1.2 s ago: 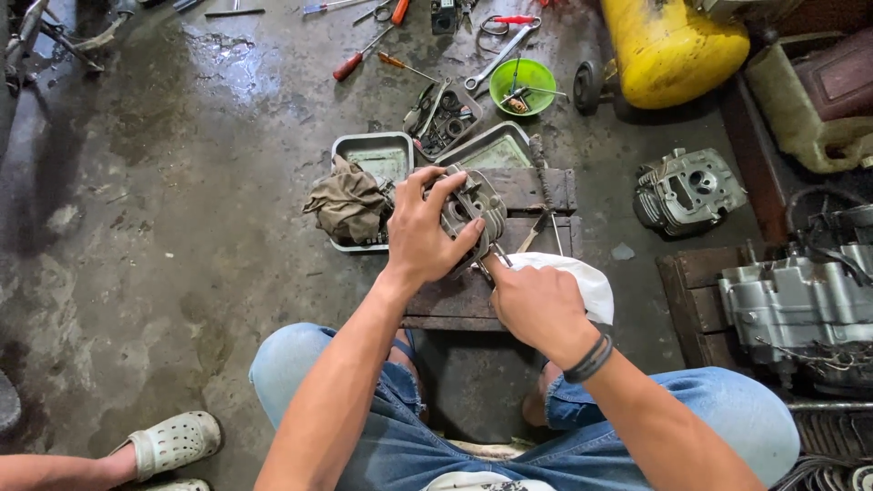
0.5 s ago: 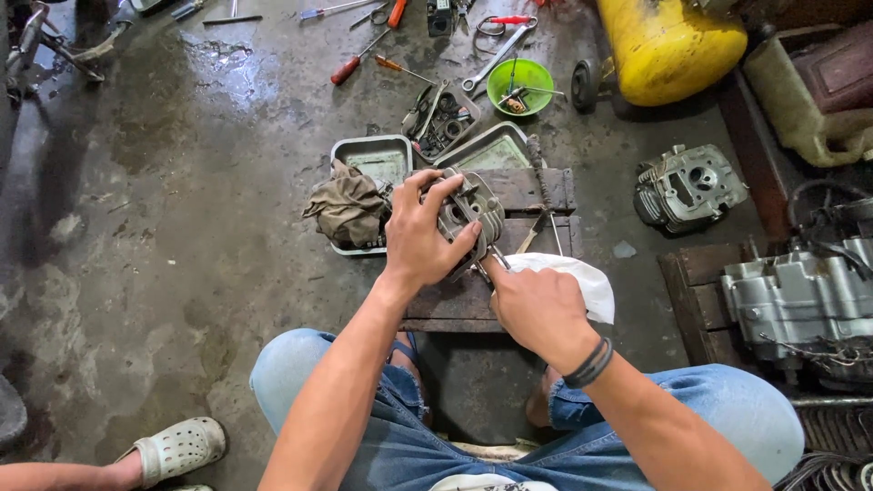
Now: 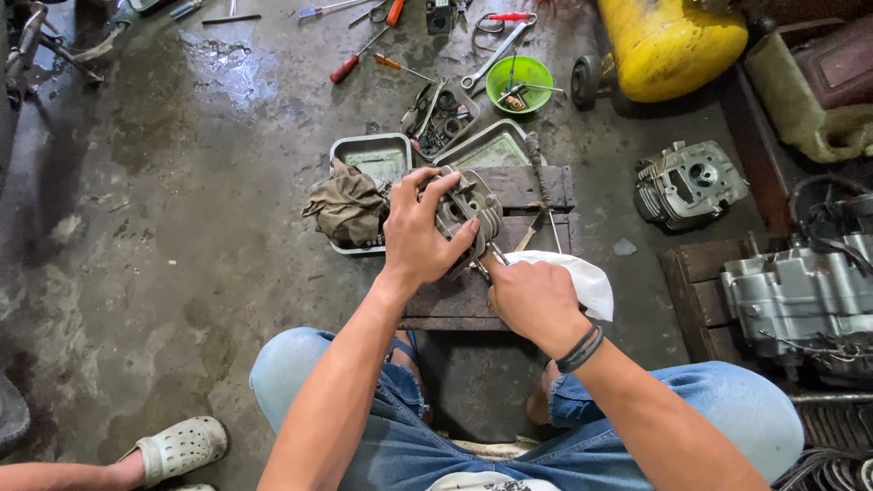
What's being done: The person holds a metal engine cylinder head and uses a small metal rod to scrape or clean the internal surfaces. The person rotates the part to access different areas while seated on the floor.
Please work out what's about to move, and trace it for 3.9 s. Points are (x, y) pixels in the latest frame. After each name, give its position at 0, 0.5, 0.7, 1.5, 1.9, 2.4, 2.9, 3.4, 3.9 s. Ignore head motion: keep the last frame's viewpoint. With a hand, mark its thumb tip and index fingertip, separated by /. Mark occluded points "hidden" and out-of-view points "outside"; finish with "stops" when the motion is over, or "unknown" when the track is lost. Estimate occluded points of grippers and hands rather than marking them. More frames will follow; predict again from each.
right hand: (497, 285)/(495, 273) (501, 296)/(493, 270) (497, 288)/(489, 266) (500, 292)/(491, 269) (501, 295)/(494, 272) (500, 291)/(490, 265) (502, 290)/(489, 262) (502, 292)/(491, 267) (501, 287)/(477, 244)

